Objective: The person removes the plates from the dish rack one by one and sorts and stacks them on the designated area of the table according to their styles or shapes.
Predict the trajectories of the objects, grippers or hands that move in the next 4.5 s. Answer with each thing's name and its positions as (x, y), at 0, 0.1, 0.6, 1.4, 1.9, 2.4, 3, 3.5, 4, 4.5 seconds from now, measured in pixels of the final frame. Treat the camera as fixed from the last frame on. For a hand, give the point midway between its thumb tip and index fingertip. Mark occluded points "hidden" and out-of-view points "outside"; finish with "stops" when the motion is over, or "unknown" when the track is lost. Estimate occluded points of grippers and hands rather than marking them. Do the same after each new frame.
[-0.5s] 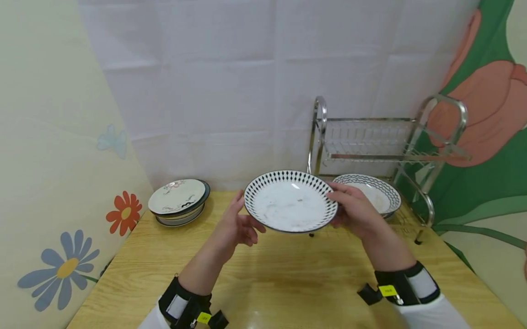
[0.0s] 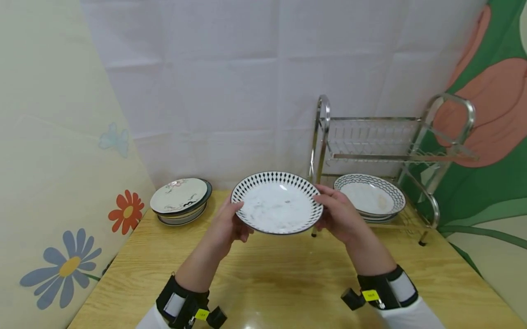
white deep plate with black dashed rim: (277, 203) (277, 203) (278, 199) (268, 182) (266, 191) (264, 199) stops
left hand: (255, 196) (255, 196) (256, 195) (252, 186) (254, 197) (253, 206) (252, 211) (250, 211) (243, 203) (257, 195)
right hand: (321, 190) (321, 190) (323, 188) (300, 206) (286, 221) (283, 226) (282, 227) (282, 227) (284, 220) (309, 197)

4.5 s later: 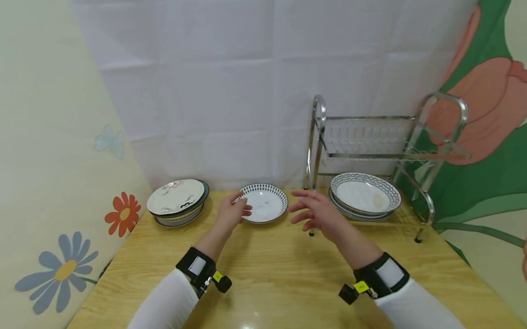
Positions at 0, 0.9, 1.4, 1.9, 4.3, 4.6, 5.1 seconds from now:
white deep plate with black wavy rim: (365, 194) (365, 194) (365, 194) (365, 194) (362, 190) (358, 196) (320, 206)
left hand: (255, 195) (306, 211) (322, 225) (322, 230) (296, 216) (290, 213) (279, 208)
right hand: (306, 196) (377, 165) (406, 166) (409, 186) (405, 182) (401, 188) (363, 193)

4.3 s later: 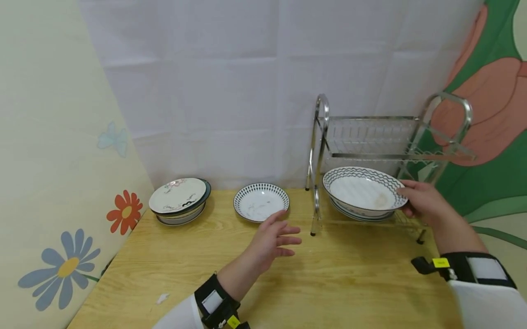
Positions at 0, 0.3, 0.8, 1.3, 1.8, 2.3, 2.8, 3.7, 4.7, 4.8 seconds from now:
white deep plate with black wavy rim: (365, 190) (361, 197) (323, 207) (290, 207) (282, 206) (282, 206) (278, 192) (263, 188) (260, 200) (260, 200)
left hand: (298, 216) (292, 213) (281, 207) (264, 199) (261, 200) (259, 200) (256, 192) (247, 189) (245, 203) (245, 203)
right hand: (408, 183) (404, 188) (365, 193) (334, 195) (327, 193) (326, 193) (324, 192) (298, 216) (293, 227) (293, 228)

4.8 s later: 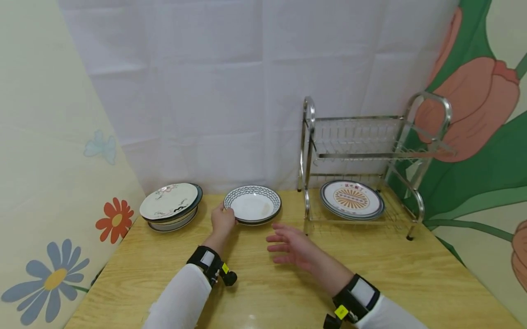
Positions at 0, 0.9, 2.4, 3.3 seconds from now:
left hand: (238, 206) (238, 207) (262, 208) (295, 214)
right hand: (285, 229) (287, 229) (325, 183) (384, 170)

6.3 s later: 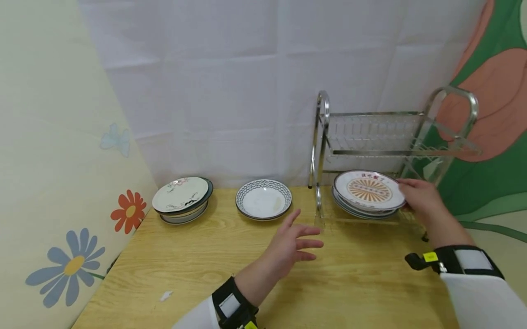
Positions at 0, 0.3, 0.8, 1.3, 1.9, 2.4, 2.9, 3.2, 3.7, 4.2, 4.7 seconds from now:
plate with orange sunburst and red lettering: hidden (361, 200) (326, 218) (295, 223) (288, 219) (283, 218) (279, 206) (277, 193) (270, 175) (262, 182) (259, 194)
left hand: (315, 217) (301, 213) (287, 211) (272, 209) (262, 209) (262, 205) (259, 200) (258, 190) (255, 174) (251, 181) (248, 192)

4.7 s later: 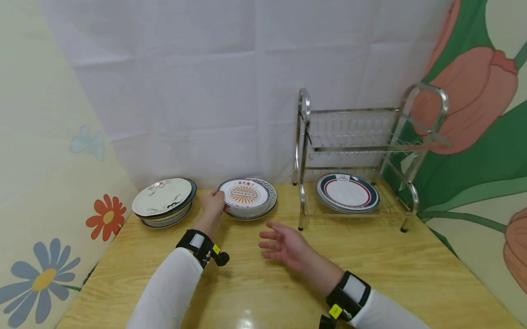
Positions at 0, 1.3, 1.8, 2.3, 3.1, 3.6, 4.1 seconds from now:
left hand: (233, 192) (233, 197) (235, 202) (234, 200) (236, 193) (257, 199) (271, 208)
right hand: (280, 225) (279, 229) (279, 229) (279, 229) (282, 215) (307, 186) (344, 165)

